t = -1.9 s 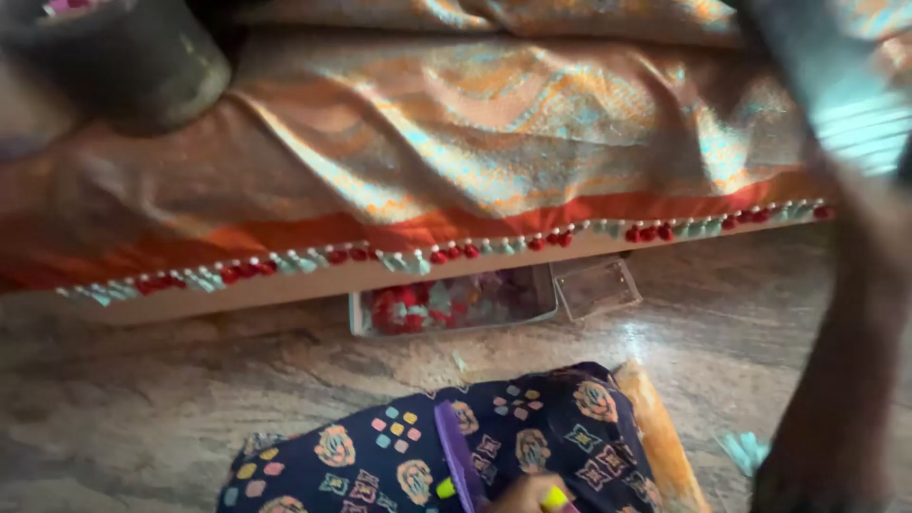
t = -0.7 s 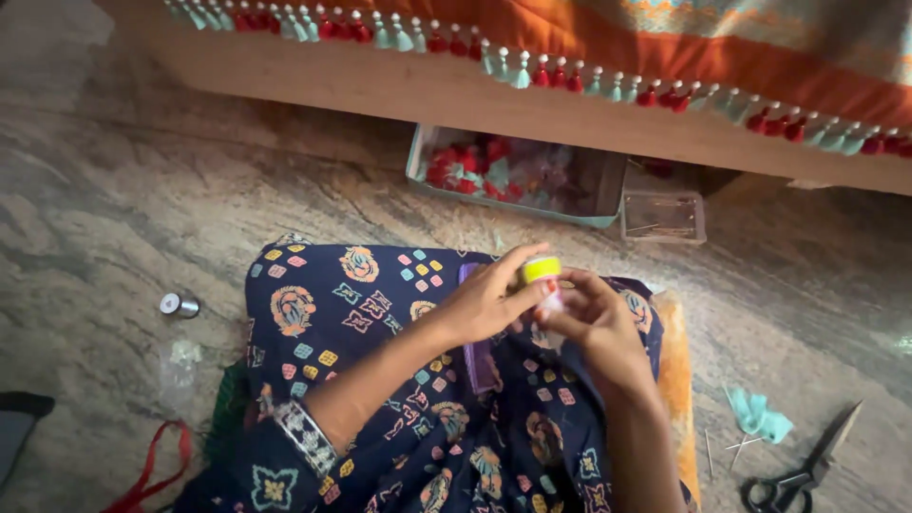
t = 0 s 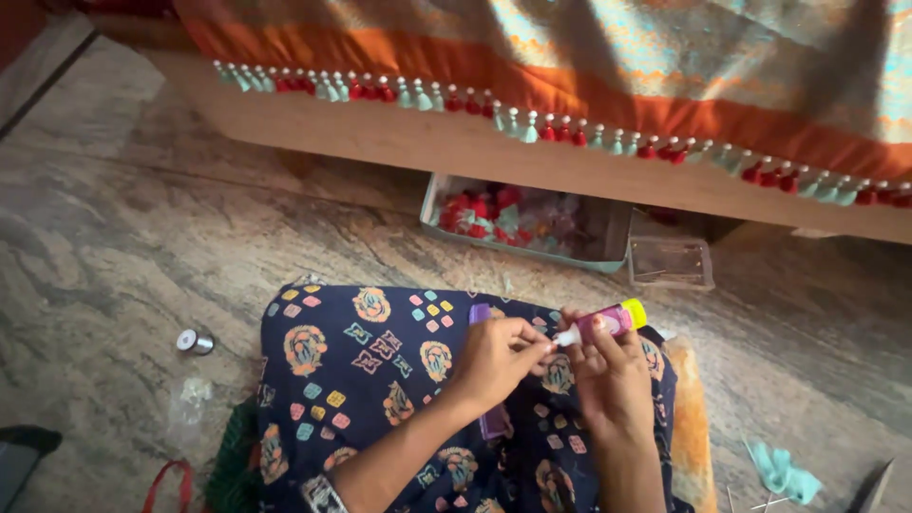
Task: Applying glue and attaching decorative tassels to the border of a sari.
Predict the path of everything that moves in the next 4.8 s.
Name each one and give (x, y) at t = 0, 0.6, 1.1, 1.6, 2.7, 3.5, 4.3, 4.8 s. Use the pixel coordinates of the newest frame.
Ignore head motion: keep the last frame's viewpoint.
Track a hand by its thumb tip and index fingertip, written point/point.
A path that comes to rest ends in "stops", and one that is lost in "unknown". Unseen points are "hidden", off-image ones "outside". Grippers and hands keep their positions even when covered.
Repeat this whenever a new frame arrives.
white glue bottle with yellow base: (604, 323) (611, 321) (588, 295) (499, 266) (167, 9) (190, 34) (190, 37) (195, 42)
left hand: (549, 344)/(549, 346) (556, 338)/(566, 333) (528, 329)/(539, 324) (414, 276)/(418, 263) (123, 59)/(131, 51) (143, 64)/(146, 49) (153, 73)/(157, 58) (151, 75)/(154, 60)
right hand: (597, 321)/(595, 311) (621, 304)/(614, 305) (598, 306)/(577, 264) (484, 273)/(484, 251) (136, 17)/(141, 5) (157, 35)/(159, 30) (157, 29)/(164, 28) (165, 33)/(167, 33)

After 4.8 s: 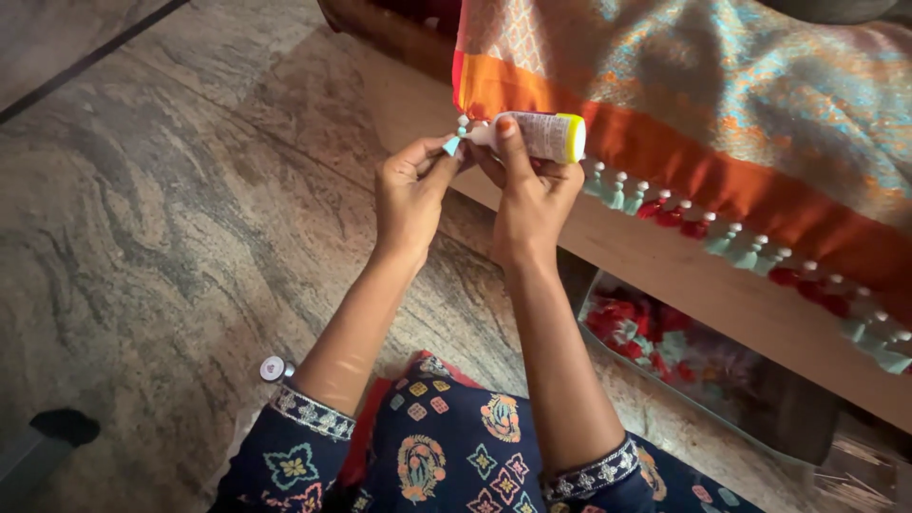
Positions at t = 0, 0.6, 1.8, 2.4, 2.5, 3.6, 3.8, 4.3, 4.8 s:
white glue bottle with yellow base: (534, 137) (544, 143) (530, 147) (531, 149) (533, 147) (561, 161) (553, 159) stops
left hand: (456, 150)/(465, 136) (451, 149)/(458, 141) (462, 154)/(415, 121) (461, 151)/(417, 119) (461, 151)/(417, 120) (474, 164)/(480, 147) (473, 162)/(482, 150) stops
right hand: (511, 122)/(506, 119) (522, 128)/(514, 127) (508, 136)/(501, 131) (508, 135)/(502, 127) (510, 133)/(503, 127) (541, 147)/(534, 142) (528, 145)/(521, 140) (529, 150)/(524, 145) (530, 149)/(526, 145)

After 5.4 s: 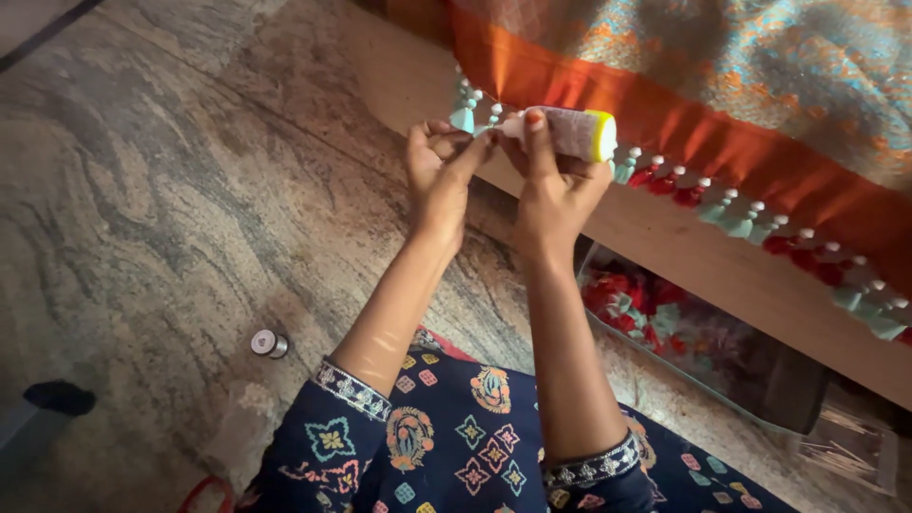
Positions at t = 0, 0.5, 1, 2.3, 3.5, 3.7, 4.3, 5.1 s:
white glue bottle with yellow base: (564, 133) (559, 130) (619, 131) (594, 136) (604, 150) (603, 156) (608, 158) (639, 163)
left hand: (483, 134)/(452, 124) (484, 131)/(445, 122) (500, 126)/(500, 118) (515, 142)/(515, 132) (525, 148)/(490, 139) (529, 148)/(496, 137) (521, 150)/(488, 138) (537, 152)/(541, 138)
right hand: (544, 115)/(535, 112) (534, 114)/(532, 109) (597, 109)/(591, 107) (564, 118)/(561, 112) (579, 132)/(570, 129) (576, 135)/(575, 130) (581, 138)/(577, 133) (616, 142)/(609, 141)

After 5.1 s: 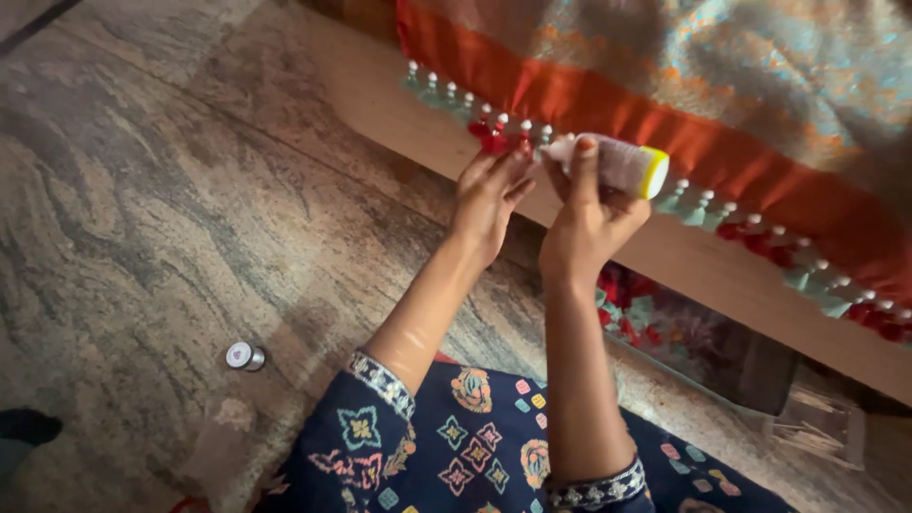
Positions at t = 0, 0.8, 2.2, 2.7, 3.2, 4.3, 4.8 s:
white glue bottle with yellow base: (616, 164) (596, 180) hidden hidden hidden (698, 471) outside
left hand: (517, 154)/(521, 140) (514, 168)/(507, 161) (532, 179)/(526, 167) (529, 186)/(529, 179) (544, 175)/(560, 167) (483, 405)/(478, 377) unknown
right hand: (593, 144)/(586, 143) (567, 157)/(567, 154) unknown

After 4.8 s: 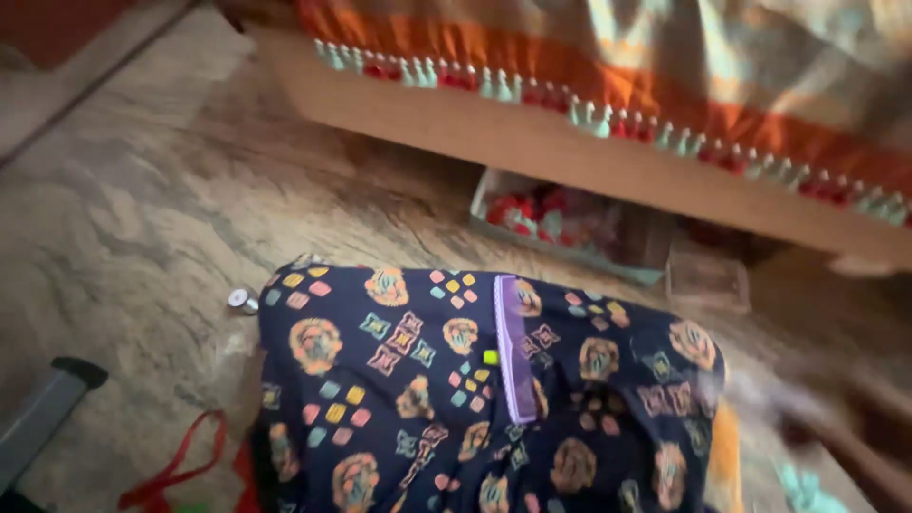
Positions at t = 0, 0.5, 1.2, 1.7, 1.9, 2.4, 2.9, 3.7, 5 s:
white glue bottle with yellow base: (748, 395) (675, 380) (558, 280) (478, 213) (452, 139) (411, 59) (413, 67) (411, 68) (421, 82)
right hand: (784, 372)/(775, 346) (674, 392)/(654, 358) (626, 337)/(632, 307) (469, 216)/(475, 202) (431, 133)/(445, 124) (370, 61)/(385, 46) (378, 71)/(380, 68) (375, 74)/(379, 69) (385, 82)/(388, 78)

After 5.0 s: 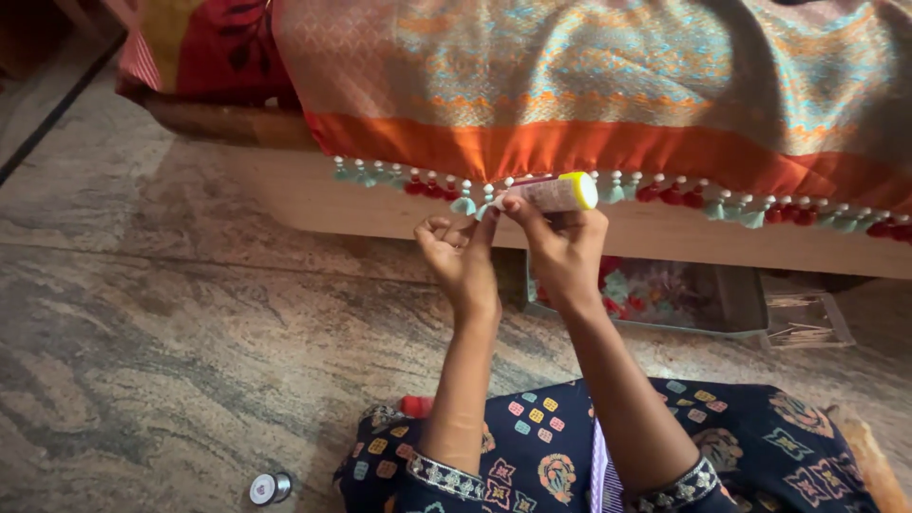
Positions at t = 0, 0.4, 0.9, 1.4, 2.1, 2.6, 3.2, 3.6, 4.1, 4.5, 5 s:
white glue bottle with yellow base: (553, 194) (559, 201) (603, 194) (560, 181) (584, 182) (590, 182) (570, 177) (587, 184) (577, 188) (583, 194) (621, 177)
left hand: (490, 212)/(448, 215) (484, 212)/(443, 219) (505, 215)/(498, 197) (501, 202)/(496, 183) (508, 200)/(500, 178) (512, 205)/(503, 188) (512, 208)/(505, 190) (512, 205)/(504, 186) (516, 213)/(484, 206) (513, 214)/(483, 211) (529, 198)/(520, 185)
right hand: (513, 201)/(512, 196) (516, 202)/(522, 190) (584, 191)/(572, 188) (523, 190)/(522, 181) (543, 186)/(542, 177) (558, 182)/(557, 174) (529, 186)/(530, 181) (545, 190)/(544, 186) (539, 193)/(540, 188) (541, 198)/(545, 191) (585, 180)/(582, 174)

